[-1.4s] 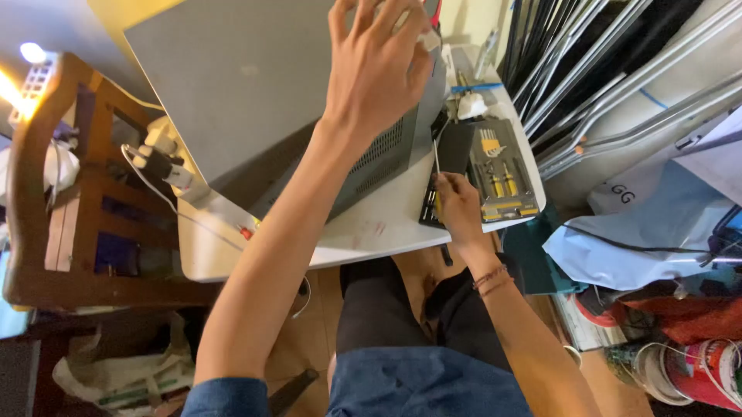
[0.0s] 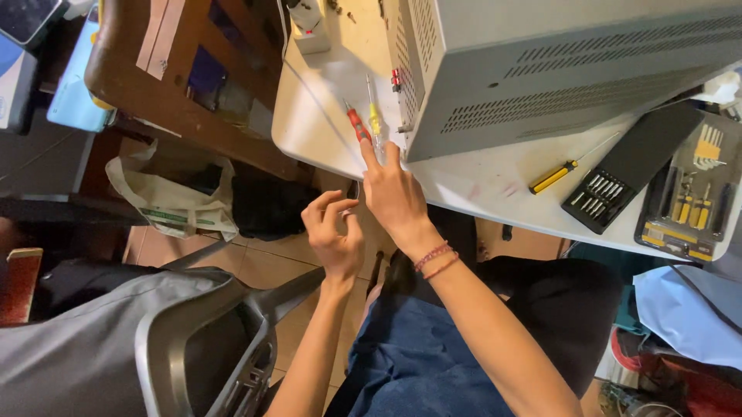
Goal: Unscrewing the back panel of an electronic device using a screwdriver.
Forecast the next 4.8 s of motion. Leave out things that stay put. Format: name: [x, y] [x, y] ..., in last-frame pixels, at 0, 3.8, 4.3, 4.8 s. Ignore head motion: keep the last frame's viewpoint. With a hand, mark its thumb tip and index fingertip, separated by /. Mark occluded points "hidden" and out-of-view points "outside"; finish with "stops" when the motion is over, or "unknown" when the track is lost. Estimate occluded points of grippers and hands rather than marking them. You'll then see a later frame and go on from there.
screwdriver with clear and yellow handle: [374, 119] outside outside [730, 157]
right hand: [366, 175]/[368, 141] outside/[736, 129] outside/[739, 138] outside/[718, 127]

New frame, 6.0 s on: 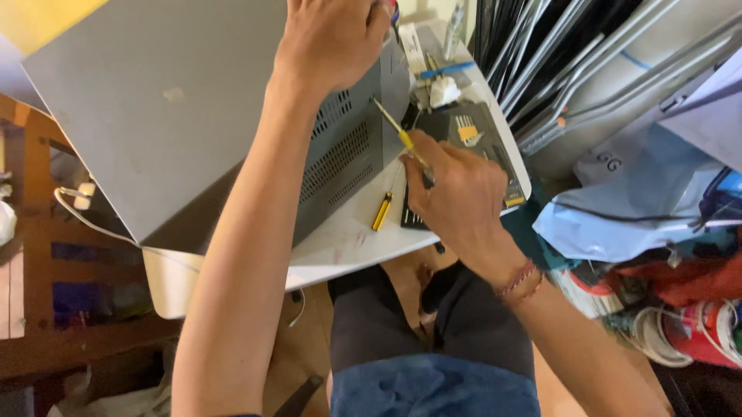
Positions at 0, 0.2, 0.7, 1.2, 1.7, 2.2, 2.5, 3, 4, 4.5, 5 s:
screwdriver with clear and yellow handle: [407, 141] [416, 152] [416, 145] [410, 143] [420, 150] [415, 146] [410, 154] [410, 145] [414, 148] [408, 153] [417, 158]
left hand: [381, 15]/[377, 16] [382, 12]/[379, 13] [378, 10]/[374, 14] [376, 11]/[373, 18] [377, 11]/[376, 13] [376, 7]/[376, 9] [377, 9]/[376, 12] [376, 63]/[400, 35] [401, 148]/[395, 135] [415, 159]/[422, 171] [346, 55]/[370, 20]
right hand: [401, 165]/[412, 146] [418, 145]/[406, 145] [416, 150]/[408, 119] [416, 144]/[400, 144] [434, 138]/[409, 138] [418, 149]/[402, 132] [422, 147]/[401, 148] [406, 154]/[411, 137] [415, 169]/[421, 155] [423, 173]/[429, 154] [432, 152]/[405, 167]

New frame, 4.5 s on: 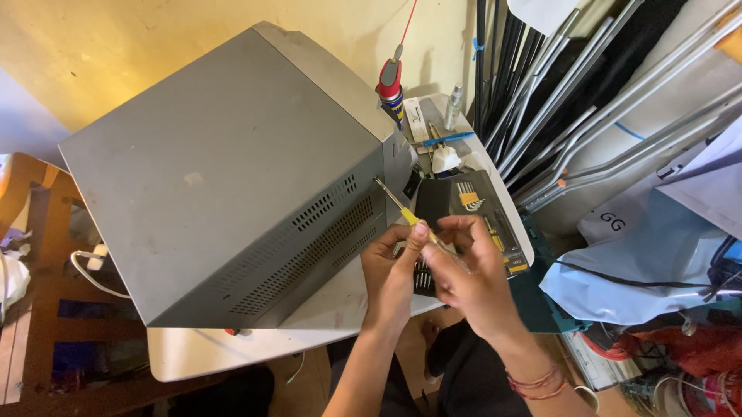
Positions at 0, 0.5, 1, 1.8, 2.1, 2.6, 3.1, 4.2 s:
left hand: [423, 230]/[430, 239] [359, 141]/[382, 110] [359, 147]/[381, 117] [357, 143]/[381, 121] [356, 150]/[378, 119] [351, 153]/[369, 124] stops
right hand: [431, 246]/[437, 226] [440, 222]/[413, 234] [418, 232]/[424, 220] [439, 217]/[413, 229] [425, 232]/[423, 225] [445, 219]/[421, 212] [423, 239]/[423, 212] [434, 224]/[426, 211]

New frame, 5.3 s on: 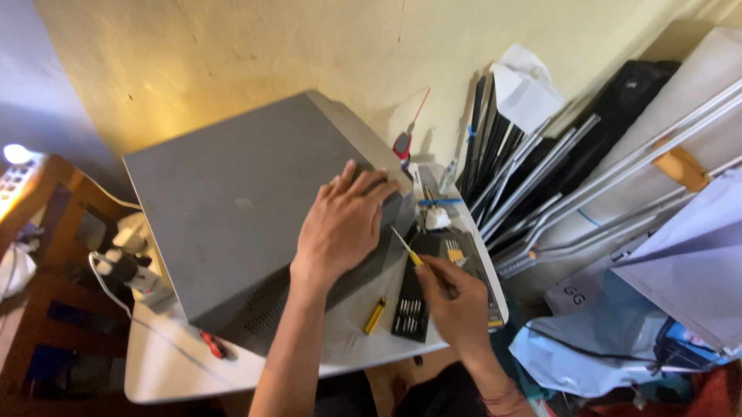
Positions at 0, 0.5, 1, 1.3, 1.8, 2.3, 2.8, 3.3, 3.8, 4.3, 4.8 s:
right hand: [424, 270]/[414, 266] [436, 261]/[413, 263] [429, 272]/[420, 254] [434, 267]/[416, 266] [430, 275]/[422, 249] [418, 276]/[418, 272] [425, 277]/[420, 262] [422, 275]/[420, 272] [435, 269]/[415, 276] [421, 276]/[425, 262] [436, 262]/[427, 268]

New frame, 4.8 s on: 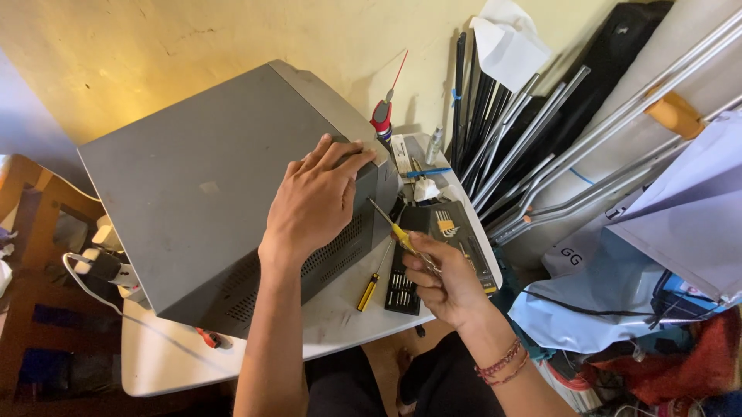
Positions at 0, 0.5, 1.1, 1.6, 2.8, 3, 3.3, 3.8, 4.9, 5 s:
left hand: [349, 177]/[368, 152] [350, 174]/[370, 155] [349, 174]/[369, 153] [347, 173]/[367, 155] [349, 179]/[367, 155] [349, 184]/[367, 156] [342, 187]/[369, 158] [377, 224]/[382, 213] [331, 215]/[347, 136] [333, 215]/[348, 137]
right hand: [414, 235]/[405, 242] [416, 240]/[403, 224] [394, 251]/[398, 239] [420, 235]/[406, 233] [396, 246]/[394, 224] [409, 238]/[403, 230] [405, 253]/[390, 240] [405, 245]/[413, 227] [404, 236]/[411, 220] [410, 229]/[413, 226]

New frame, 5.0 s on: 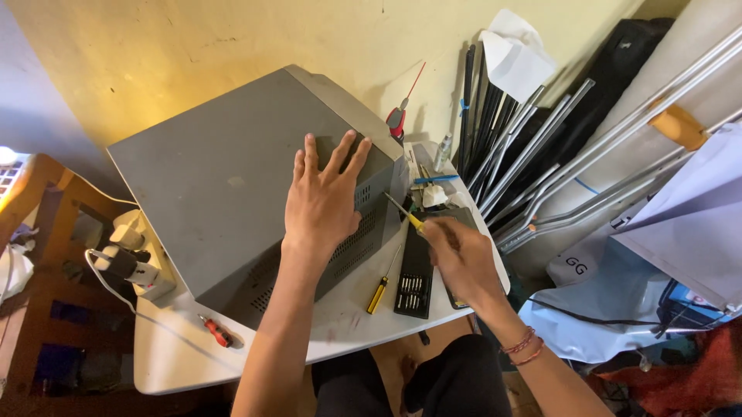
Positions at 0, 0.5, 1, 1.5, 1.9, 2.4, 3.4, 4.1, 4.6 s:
right hand: [424, 229]/[426, 227] [416, 232]/[429, 226] [417, 228]/[426, 212] [416, 231]/[422, 219] [421, 229]/[418, 229] [436, 218]/[416, 218] [428, 221]/[409, 222] [421, 222]/[412, 220] [415, 236]/[411, 210]

